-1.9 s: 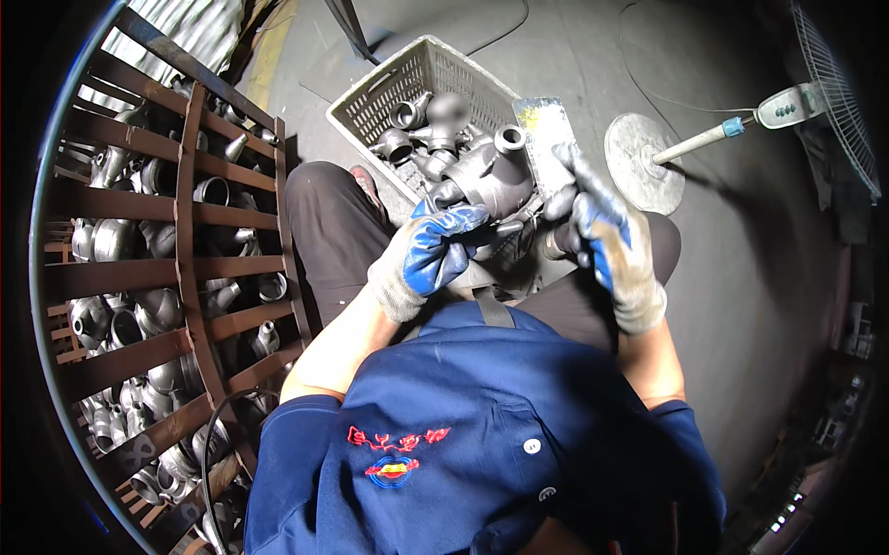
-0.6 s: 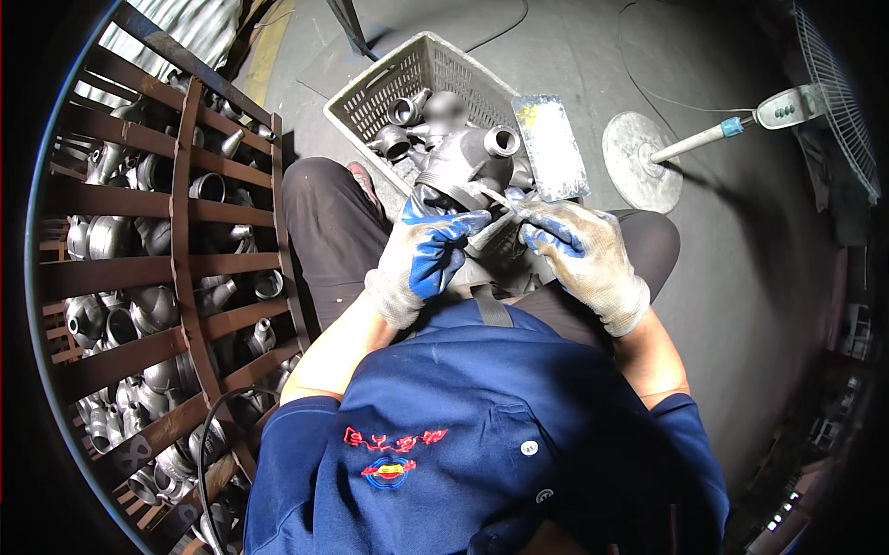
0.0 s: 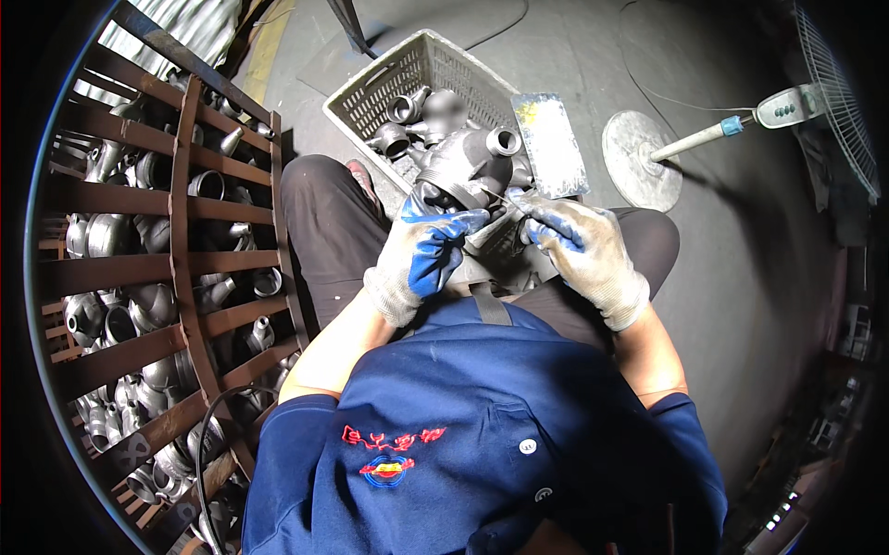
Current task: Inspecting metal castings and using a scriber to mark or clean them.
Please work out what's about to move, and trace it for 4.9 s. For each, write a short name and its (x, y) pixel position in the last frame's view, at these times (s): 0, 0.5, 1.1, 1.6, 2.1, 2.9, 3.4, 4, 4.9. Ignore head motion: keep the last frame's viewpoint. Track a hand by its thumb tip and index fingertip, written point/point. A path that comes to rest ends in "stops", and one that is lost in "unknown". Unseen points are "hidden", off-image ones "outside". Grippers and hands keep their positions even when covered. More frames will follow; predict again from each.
silver teapot-shaped metal casting: (468, 166) (468, 169) (489, 196) (492, 194) (507, 205) (495, 201) (489, 191) (499, 183) (497, 189)
thin metal scriber blade: (501, 198) (496, 209) (535, 201) (569, 194) (589, 190) (605, 195) (596, 199) (582, 194) (586, 185)
left hand: (448, 242)/(479, 220) (461, 239)/(483, 210) (476, 218)/(476, 201) (491, 223)/(475, 155) (494, 235)/(499, 193) (454, 191)/(486, 189) (440, 167)/(452, 142) (457, 200)/(463, 148) (444, 208)/(451, 147)
right hand: (539, 231)/(522, 199) (536, 246)/(522, 215) (521, 230)/(540, 164) (516, 214)/(529, 178) (527, 208)/(536, 181) (544, 206)/(551, 177) (550, 222)/(543, 196) (562, 199)/(561, 201) (568, 199)/(554, 182)

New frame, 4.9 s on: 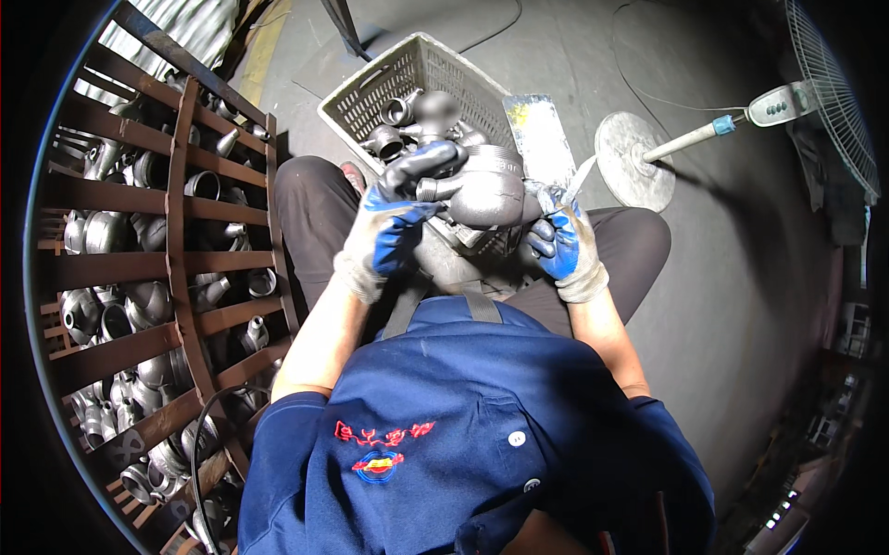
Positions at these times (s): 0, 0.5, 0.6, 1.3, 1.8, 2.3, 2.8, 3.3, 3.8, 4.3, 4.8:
silver teapot-shaped metal casting: (488, 187) (488, 228) (479, 221) (458, 198) (457, 198) (457, 193) (474, 191) (468, 193) (476, 203) (483, 198) (490, 189)
thin metal scriber blade: (576, 183) (561, 155) (553, 161) (490, 210) (492, 210) (490, 223) (520, 197) (549, 172) (575, 150) (579, 153) (593, 169)
left hand: (434, 206)/(441, 146) (460, 242)/(469, 222) (449, 240)/(462, 203) (430, 215)/(434, 172) (435, 215)/(441, 174) (433, 199)/(441, 180) (434, 213)/(444, 196) (438, 218)/(448, 187) (434, 218)/(440, 167) (485, 209)/(462, 157) (459, 199)/(461, 188)
right hand: (558, 197)/(545, 181) (535, 179)/(521, 171) (537, 184)/(529, 160) (531, 242)/(522, 223) (532, 243)/(523, 224) (535, 249)/(523, 228) (477, 225)/(506, 156) (481, 219)/(491, 165) (553, 173)/(534, 154) (532, 195)/(526, 163) (560, 165)/(539, 156)

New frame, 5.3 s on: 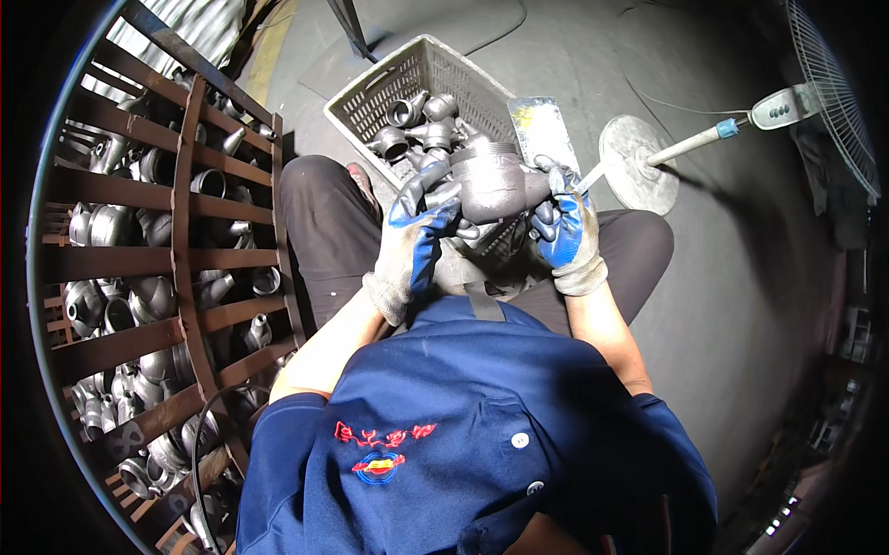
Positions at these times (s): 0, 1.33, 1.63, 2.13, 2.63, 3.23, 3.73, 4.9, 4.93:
silver teapot-shaped metal casting: (492, 182) (484, 188) (480, 187) (462, 193) (442, 189) hidden hidden hidden hidden
thin metal scriber blade: (593, 176) (570, 182) (571, 181) (567, 186) (534, 201) (501, 216) hidden hidden hidden
left hand: (458, 203)/(447, 171) (425, 174)/(439, 149) (418, 166)/(429, 147) (402, 155)/(419, 149) (412, 156)/(406, 142) (101, 178)/(100, 169) (173, 52)/(182, 32) (509, 180)/(513, 176) (502, 173)/(507, 171)
right hand: (558, 174)/(540, 165) (549, 193)/(529, 187) (549, 194)/(532, 185) (532, 201)/(512, 190) (538, 198)/(509, 206) (500, 241)/(492, 228) (573, 188)/(569, 171) (567, 185)/(561, 173) (566, 181)/(560, 170)

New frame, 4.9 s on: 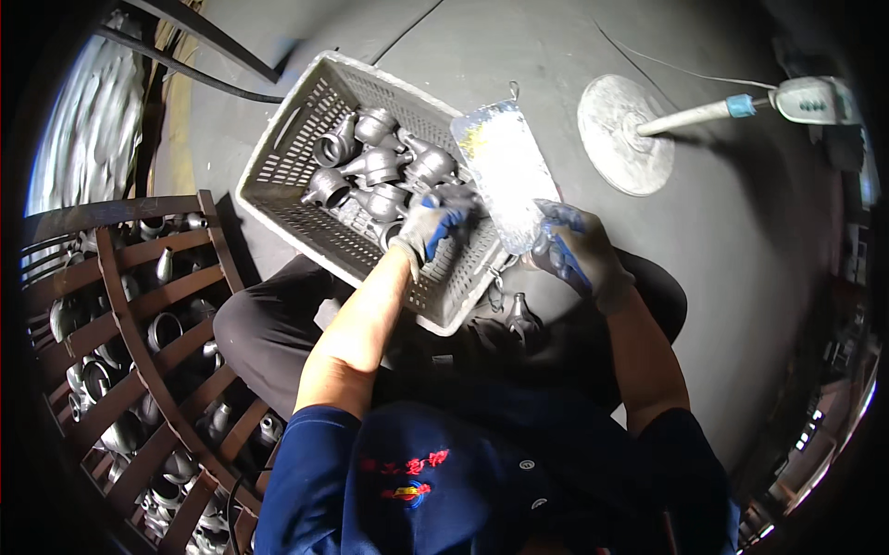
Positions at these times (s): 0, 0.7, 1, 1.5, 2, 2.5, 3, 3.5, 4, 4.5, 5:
thin metal scriber blade: hidden hidden (531, 172) (569, 233) (558, 252) (559, 240) (556, 234) (540, 254) (526, 294) (507, 293) (524, 298)
silver teapot-shaped metal casting: (432, 165) (424, 171) (414, 208) (433, 288) (426, 297) (433, 300) (444, 305) (423, 307) (411, 324) (402, 313) (408, 309)
left hand: (463, 209)/(469, 202) (411, 171)/(413, 169) (385, 218)/(396, 208) (334, 308)/(362, 282) (353, 344)/(353, 311) (365, 357)/(360, 323) (374, 368)/(375, 338) (349, 335)/(353, 299) (334, 326)/(345, 298) (340, 310)/(350, 292) (397, 364)/(403, 329)
right hand: (543, 225)/(534, 204) (538, 220)/(517, 202) (514, 199)/(504, 170) (518, 265)/(498, 249) (516, 282)/(493, 266) (520, 277)/(503, 259) (528, 263)/(511, 256) (511, 287)/(491, 274) (491, 335)/(472, 295) (472, 331)/(465, 300) (467, 332)/(468, 288)

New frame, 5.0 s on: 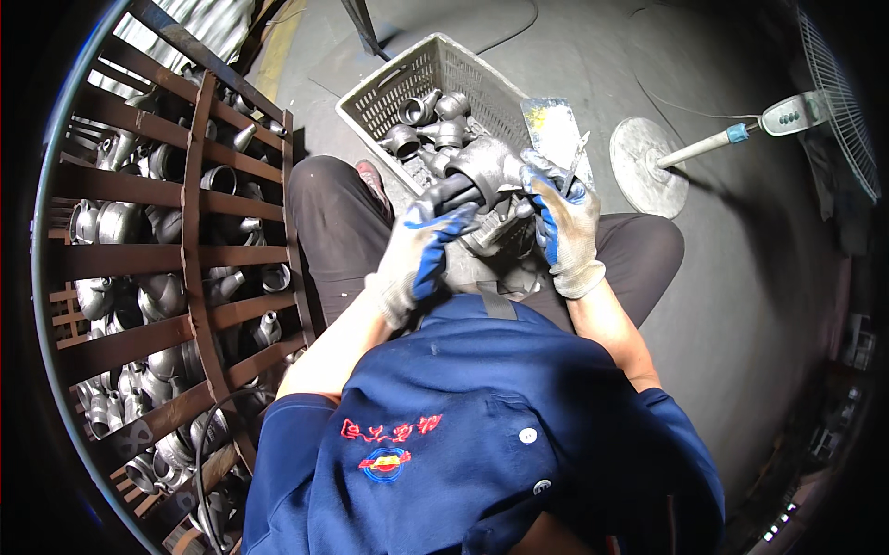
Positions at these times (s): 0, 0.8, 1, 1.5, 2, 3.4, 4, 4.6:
thin metal scriber blade: (575, 161) (522, 179) (483, 193) (478, 194) (479, 194) hidden hidden hidden
silver teapot-shaped metal casting: (485, 172) (466, 171) (456, 168) (448, 169) (447, 169) (484, 216) (489, 181) (502, 208)
left hand: (468, 205)/(476, 187) (469, 206)/(470, 188) (476, 209)/(471, 191) (474, 206)/(466, 188) (470, 210)/(464, 192) (469, 205)/(469, 195) (493, 204)/(501, 186) (498, 258)/(502, 177)
right hand: (533, 178)/(536, 157) (562, 235)/(546, 196) (523, 242)/(515, 207) (514, 237)/(498, 208) (522, 235)/(509, 203) (532, 237)/(523, 207) (485, 241)/(517, 181) (517, 227)/(525, 200)

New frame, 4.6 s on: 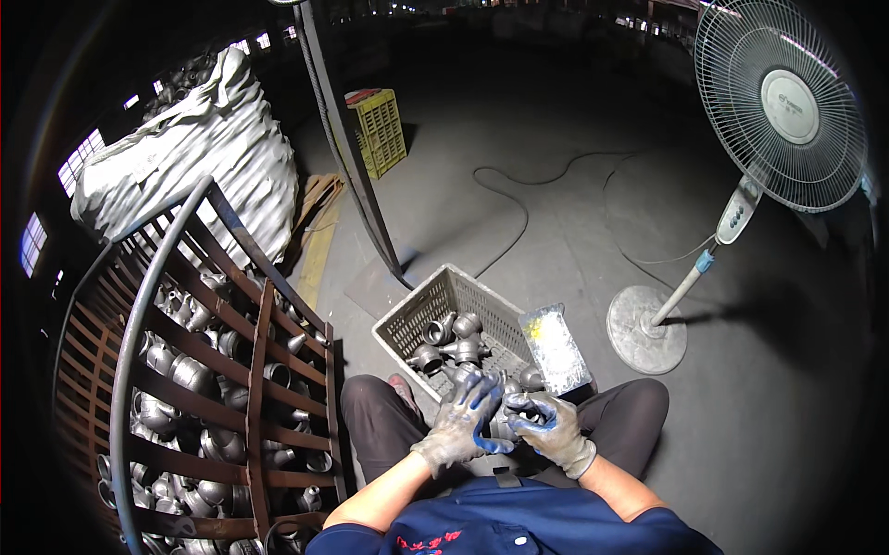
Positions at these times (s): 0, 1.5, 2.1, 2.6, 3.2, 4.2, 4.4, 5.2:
thin metal scriber blade: hidden (568, 351) (564, 352) (558, 360) (549, 372) (559, 372) (560, 370) (563, 364)
silver teapot-shaped metal casting: (503, 409) (498, 390) (497, 382) (493, 393) (494, 393) (493, 390) (489, 390) (485, 393)
left hand: (506, 446)/(501, 386) (463, 393)/(471, 378) (458, 381)/(470, 374) (449, 382)/(463, 380) (456, 389)/(460, 385) (450, 380)/(462, 379) (450, 375)/(457, 382) (449, 369)/(465, 368)
right hand: (514, 421)/(516, 401) (542, 376)/(540, 367) (541, 373)/(545, 370) (541, 379)/(536, 385) (527, 389)/(530, 388) (543, 383)/(536, 376) (545, 381)/(542, 368) (536, 386)/(534, 369)

